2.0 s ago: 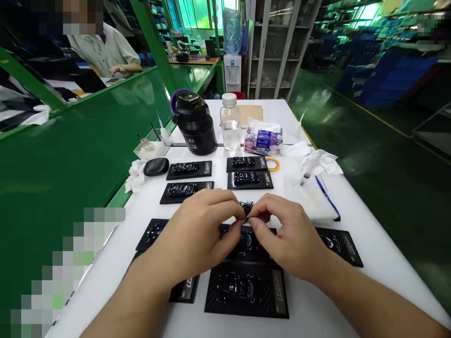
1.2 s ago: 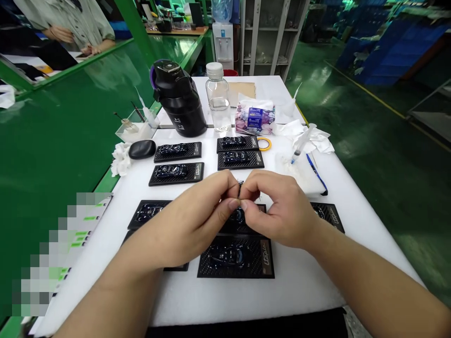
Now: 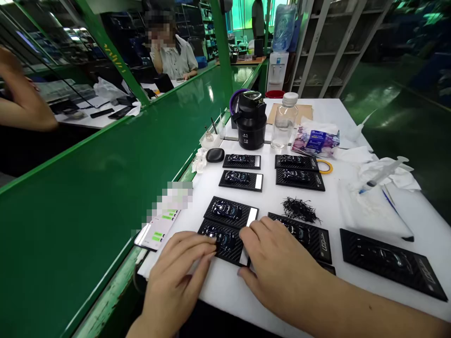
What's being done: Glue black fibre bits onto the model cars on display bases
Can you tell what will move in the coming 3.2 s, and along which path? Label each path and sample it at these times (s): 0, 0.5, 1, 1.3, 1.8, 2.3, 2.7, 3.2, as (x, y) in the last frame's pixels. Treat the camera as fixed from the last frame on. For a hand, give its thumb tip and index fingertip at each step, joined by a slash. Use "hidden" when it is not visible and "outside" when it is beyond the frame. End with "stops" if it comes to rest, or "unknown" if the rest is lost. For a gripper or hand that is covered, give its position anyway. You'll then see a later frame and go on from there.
left hand: (202, 253)/(214, 251) (219, 245)/(227, 245) (218, 245)/(223, 247) (220, 244)/(217, 242) (219, 240)/(211, 222) (219, 237)/(211, 220) (221, 238)/(210, 219) (219, 234)/(209, 216)
right hand: (244, 266)/(243, 253) (249, 265)/(246, 256) (245, 271)/(231, 246) (243, 269)/(230, 245) (247, 271)/(230, 247) (247, 265)/(231, 247) (244, 265)/(231, 244) (246, 263)/(230, 243)

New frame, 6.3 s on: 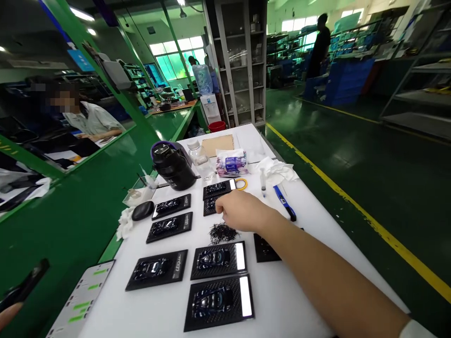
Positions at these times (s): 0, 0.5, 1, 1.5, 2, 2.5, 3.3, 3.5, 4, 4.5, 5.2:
glue syringe with blue tip: (263, 180) (260, 176) (255, 169) (269, 186) (265, 186) (266, 184) (237, 206) (247, 182) (261, 191) (259, 184) (259, 184)
black model car on display base: hidden (176, 227) (225, 222) (234, 233) (231, 233) (232, 234) (230, 233) (232, 229) (141, 307) (146, 315) (157, 312)
right hand: (228, 215)/(219, 217) (254, 172)/(257, 155) (251, 152)/(239, 146) (269, 160)/(261, 202) (261, 162)/(259, 203) (264, 159)/(261, 202) (225, 191)/(230, 225) (240, 169)/(240, 186) (247, 189)/(251, 187) (239, 222)/(234, 225) (191, 227)/(201, 219)

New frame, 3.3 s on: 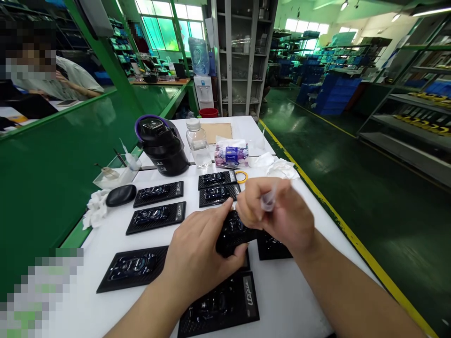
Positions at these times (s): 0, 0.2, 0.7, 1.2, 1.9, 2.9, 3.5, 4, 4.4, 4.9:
glue syringe with blue tip: (268, 200) (271, 174) (267, 186) (267, 179) stops
black model car on display base: (234, 228) (234, 224) (118, 312) (123, 321) (136, 318) stops
black fibre bit: hidden hidden hidden hidden (202, 217) (203, 214) (207, 222) (205, 226) (208, 226) (133, 248)
left hand: (234, 237)/(235, 204) (232, 234)/(234, 200) outside/(116, 281) outside/(126, 292) (195, 217)/(194, 207) (192, 220)/(202, 210) (199, 223)/(201, 226) (202, 227)/(204, 237) (202, 227)/(200, 233) (123, 252)/(130, 248)
right hand: (280, 180)/(261, 221) (277, 158)/(266, 177) (256, 183)/(258, 181) (241, 217)/(235, 220) (199, 220)/(208, 211) (208, 221)/(205, 223) (210, 223)/(210, 229) (213, 229)/(210, 238) (207, 225)/(211, 233) (189, 259)/(183, 254)

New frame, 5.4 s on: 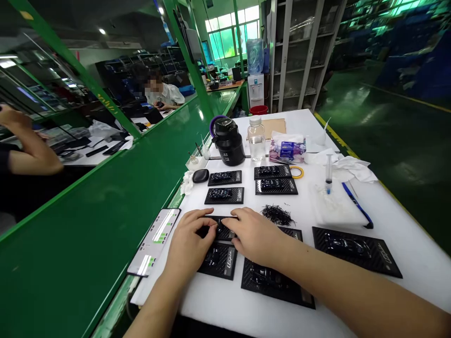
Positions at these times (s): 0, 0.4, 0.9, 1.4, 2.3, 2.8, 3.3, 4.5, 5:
left hand: (214, 224)/(216, 227) (213, 225)/(214, 228) (212, 221)/(210, 217) (214, 221)/(209, 212) (215, 222)/(204, 207) (216, 224)/(209, 205) (217, 221)/(208, 206) stops

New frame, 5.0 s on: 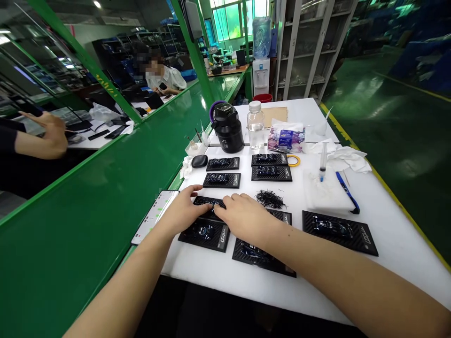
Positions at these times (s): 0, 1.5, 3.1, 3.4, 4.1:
black model car on display base: (209, 207) (204, 206) outside outside outside
black model car on display base: hidden hidden hidden outside (129, 229)
left hand: (211, 203)/(203, 188) (195, 213)/(208, 193) outside (4, 271)/outside (142, 228)/(143, 214)
right hand: (228, 214)/(220, 212) (231, 215)/(219, 211) (244, 209)/(245, 218) (253, 197)/(254, 205) (289, 187)/(282, 196)

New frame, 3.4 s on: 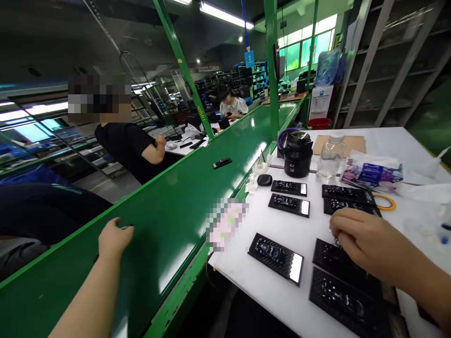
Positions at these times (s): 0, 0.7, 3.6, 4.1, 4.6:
black model car on display base: (129, 250) (118, 249) hidden hidden hidden
black model car on display base: (125, 228) (210, 222) hidden hidden (402, 227)
left hand: (141, 225)/(130, 219) (220, 225)/(217, 212) unknown
right hand: (343, 230)/(342, 240) (405, 234)/(394, 242) outside outside outside

